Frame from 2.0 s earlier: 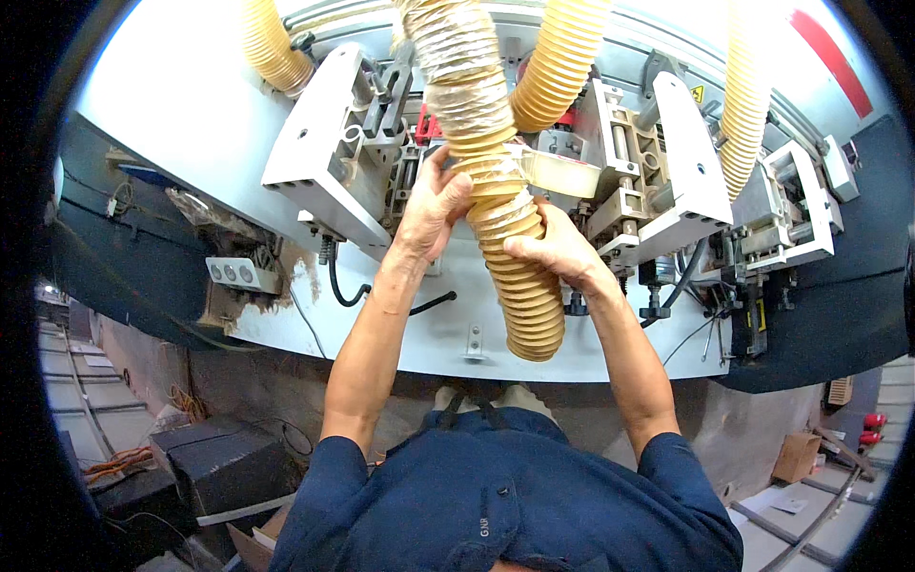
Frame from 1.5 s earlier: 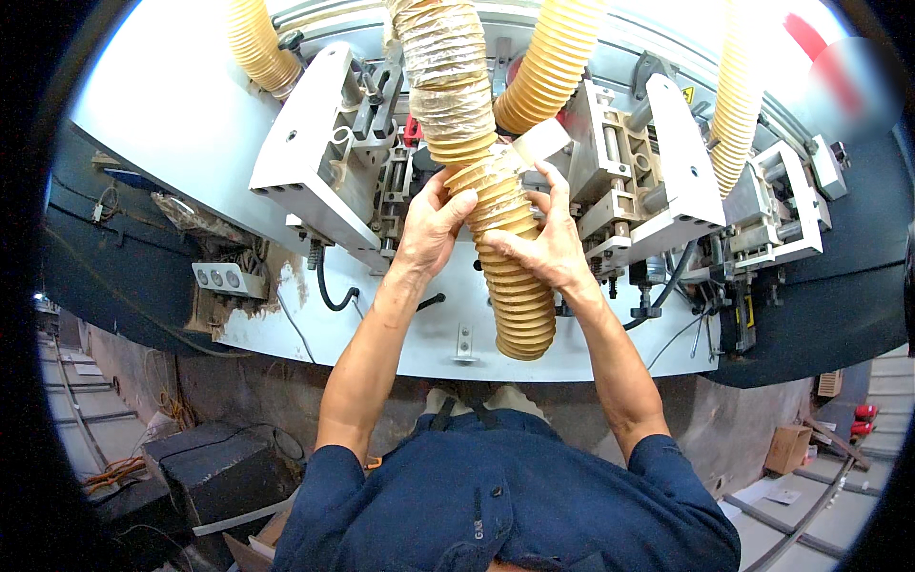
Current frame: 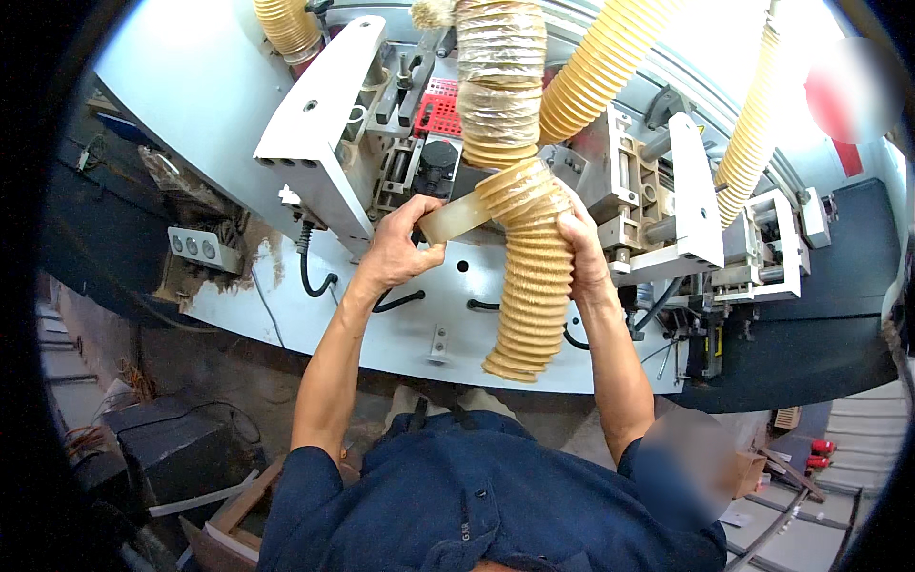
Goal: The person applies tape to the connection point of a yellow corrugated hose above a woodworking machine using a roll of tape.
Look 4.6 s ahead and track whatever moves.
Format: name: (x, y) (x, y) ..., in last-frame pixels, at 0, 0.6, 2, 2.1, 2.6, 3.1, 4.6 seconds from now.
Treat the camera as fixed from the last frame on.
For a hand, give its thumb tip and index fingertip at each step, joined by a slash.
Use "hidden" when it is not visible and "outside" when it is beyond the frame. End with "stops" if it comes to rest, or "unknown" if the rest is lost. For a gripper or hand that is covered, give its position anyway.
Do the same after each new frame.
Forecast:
roll of clear packing tape: (453, 219) (437, 242) (570, 176) (571, 170) (561, 175) (552, 178) hidden
yellow corrugated hose with taped section: (515, 183) (497, 176) (492, 208) (496, 204) (483, 169) (472, 173) (483, 176)
left hand: (441, 242)/(445, 209) (413, 279)/(412, 245) (566, 202)/(565, 168) (572, 197)/(571, 164) (477, 180)/(446, 159) (481, 189)/(482, 180) (475, 183)/(487, 179)
right hand: (562, 220)/(547, 180) (525, 208)/(526, 173) (490, 226)/(499, 181) (492, 224)/(503, 182) (523, 192)/(507, 179) (521, 208)/(547, 191) (522, 186)/(531, 176)

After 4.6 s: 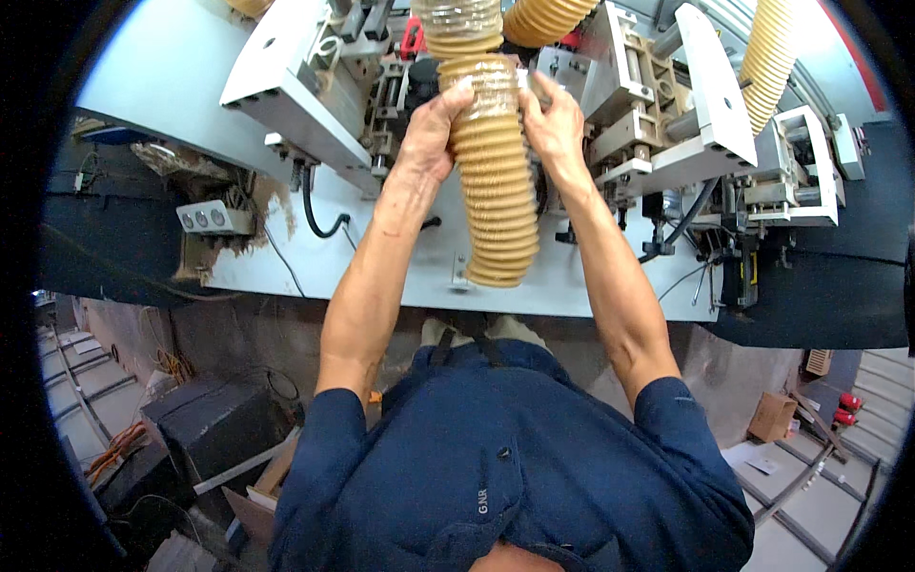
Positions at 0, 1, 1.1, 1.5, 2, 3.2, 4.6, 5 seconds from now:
roll of clear packing tape: hidden (463, 132) (464, 138) (426, 157) (493, 145) (475, 140) (550, 103) (581, 35)
yellow corrugated hose with taped section: (479, 83) (489, 77) (492, 79) (505, 79) (507, 73) (519, 53) (488, 48) (491, 46)
left hand: (468, 88)/(484, 86) (478, 139)/(474, 116) (477, 155)/(467, 126) (420, 202)/(419, 177) (482, 191)/(502, 130) (506, 34)/(496, 13) (494, 59)/(483, 20) (500, 70)/(493, 26)
right hand: (524, 89)/(535, 80) (524, 93)/(504, 96) (531, 92)/(507, 99) (529, 96)/(513, 90) (528, 111)/(532, 73) (499, 113)/(547, 79) (556, 85)/(589, 53) (602, 14)/outside

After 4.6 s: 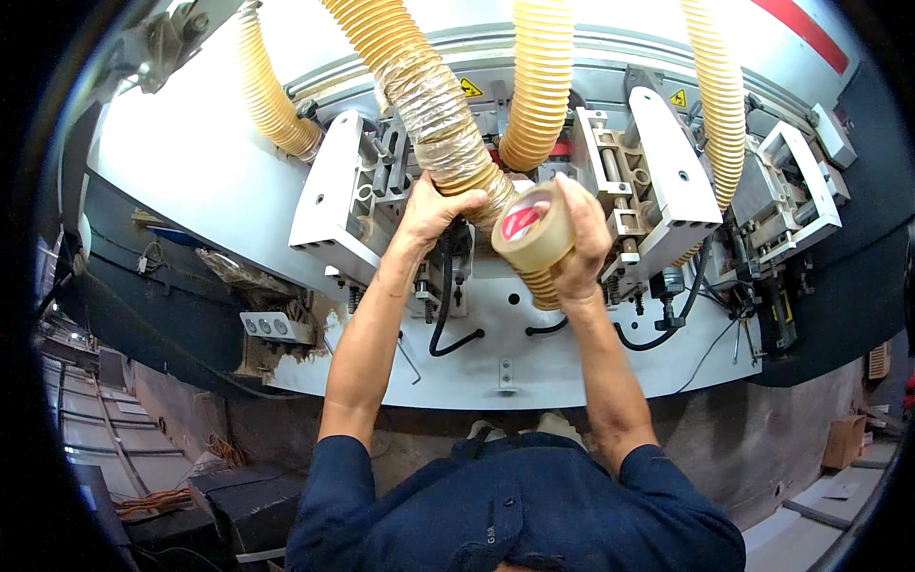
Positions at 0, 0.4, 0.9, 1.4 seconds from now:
roll of clear packing tape: (533, 229) (550, 158) (535, 154) (515, 164)
yellow corrugated hose with taped section: (483, 186) (483, 186) (477, 193) (461, 201)
left hand: (489, 196)/(476, 160) (492, 208)/(483, 166) (484, 223)/(475, 178) (464, 230)/(456, 191)
right hand: (536, 212)/(553, 178) (561, 133)/(569, 114) (539, 134)/(555, 116) (512, 172)/(524, 135)

